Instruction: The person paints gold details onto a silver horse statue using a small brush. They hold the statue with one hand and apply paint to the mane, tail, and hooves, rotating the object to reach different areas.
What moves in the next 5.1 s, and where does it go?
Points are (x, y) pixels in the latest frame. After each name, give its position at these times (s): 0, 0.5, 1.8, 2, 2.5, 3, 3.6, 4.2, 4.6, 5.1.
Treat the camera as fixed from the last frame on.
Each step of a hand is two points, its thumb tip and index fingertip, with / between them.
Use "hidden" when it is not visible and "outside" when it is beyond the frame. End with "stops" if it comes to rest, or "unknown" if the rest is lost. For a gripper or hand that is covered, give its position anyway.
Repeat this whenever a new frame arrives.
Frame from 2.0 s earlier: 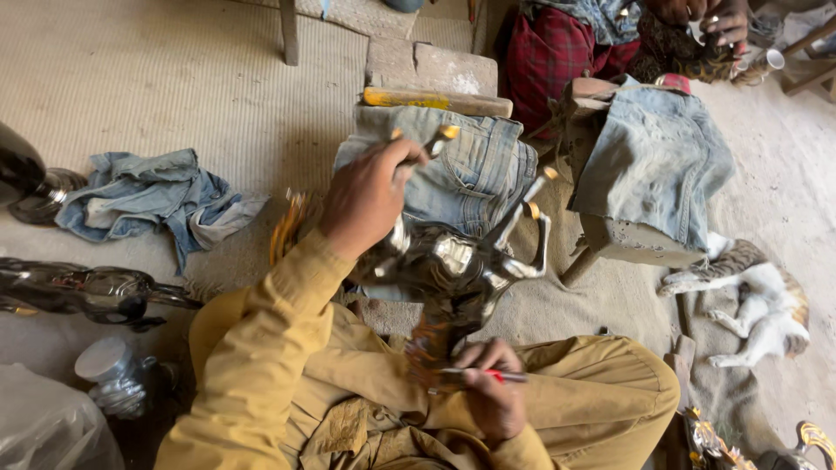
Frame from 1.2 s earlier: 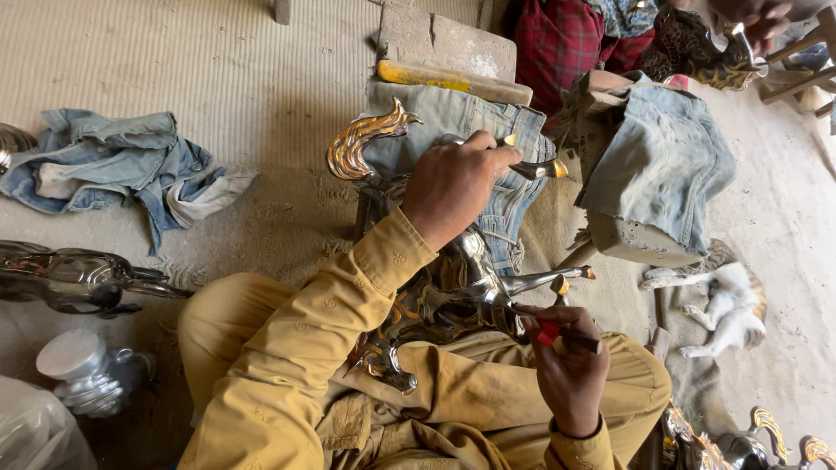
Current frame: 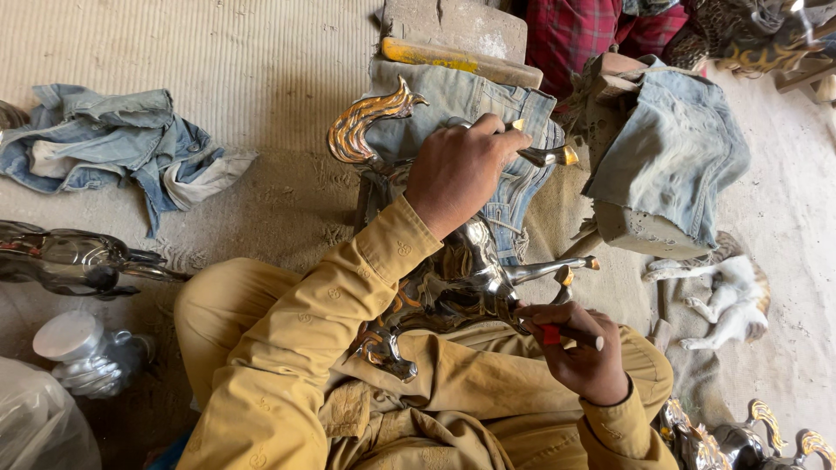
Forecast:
small brush tool with red band: (555, 333) (547, 328) (555, 335) (543, 315) (540, 314) (537, 339) (536, 311) (542, 317) (538, 332) (560, 334)
right hand: (534, 325)/(540, 320) (526, 312)/(533, 308) (530, 318)/(536, 314) (520, 304)/(528, 297) (518, 310)/(525, 297) (517, 326)/(519, 319) (513, 296)/(525, 292) (516, 306)/(523, 298) (511, 319)/(521, 312) (534, 322)/(534, 319)

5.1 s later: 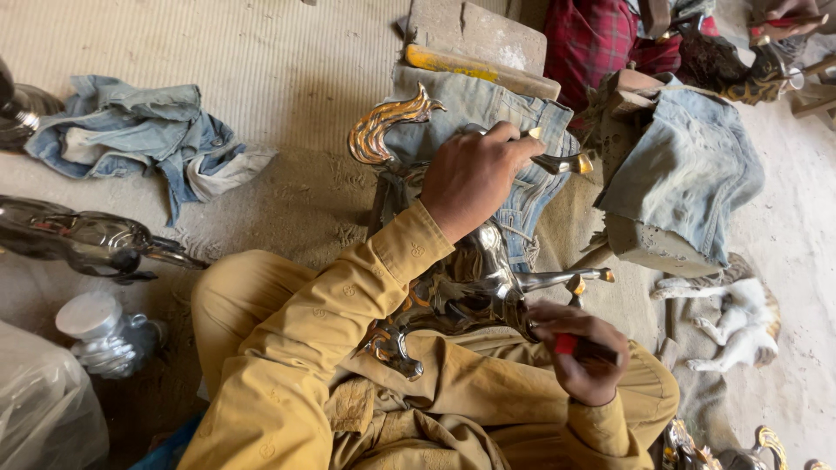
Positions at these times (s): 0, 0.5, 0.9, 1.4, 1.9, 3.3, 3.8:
silver horse statue with gold mane and tail: (462, 247) (458, 238) (457, 244) (458, 249) (441, 240) (471, 292) (466, 294)
small brush tool with red band: (571, 345) (553, 310) (565, 303) (545, 352) (517, 375) (555, 374) (542, 373)
left hand: (517, 150)/(537, 145) (396, 92)/(396, 78) (368, 128)/(366, 121) (454, 101)/(428, 80) (305, 231)/(281, 195) (439, 231)/(422, 218) (427, 233)/(422, 230)
right hand: (545, 331)/(545, 328) (534, 285)/(544, 290) (547, 280)/(556, 282) (525, 339)/(531, 340) (498, 371)/(505, 369) (529, 370)/(537, 373) (516, 373)/(523, 373)

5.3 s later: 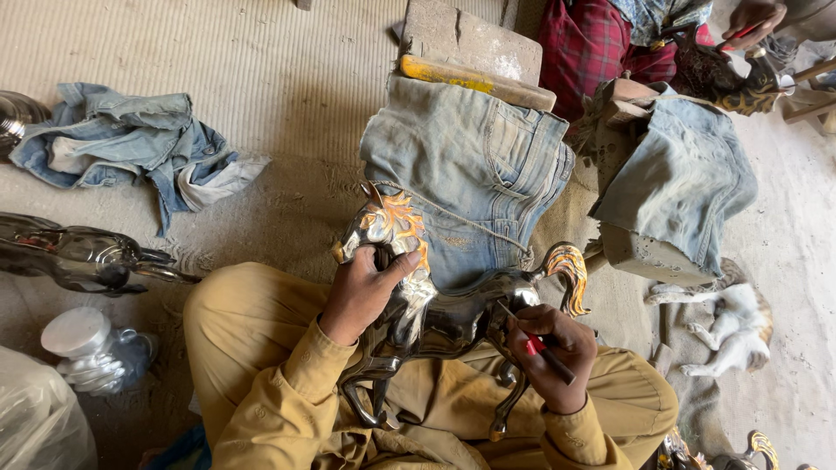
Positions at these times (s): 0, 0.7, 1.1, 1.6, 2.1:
small brush tool with red band: (537, 346) (539, 354) (552, 342) (548, 335) (551, 332)
right hand: (521, 328)/(529, 330) (522, 350)/(526, 347) (534, 329)/(537, 315) (529, 327)/(531, 310) (528, 321)/(531, 309)

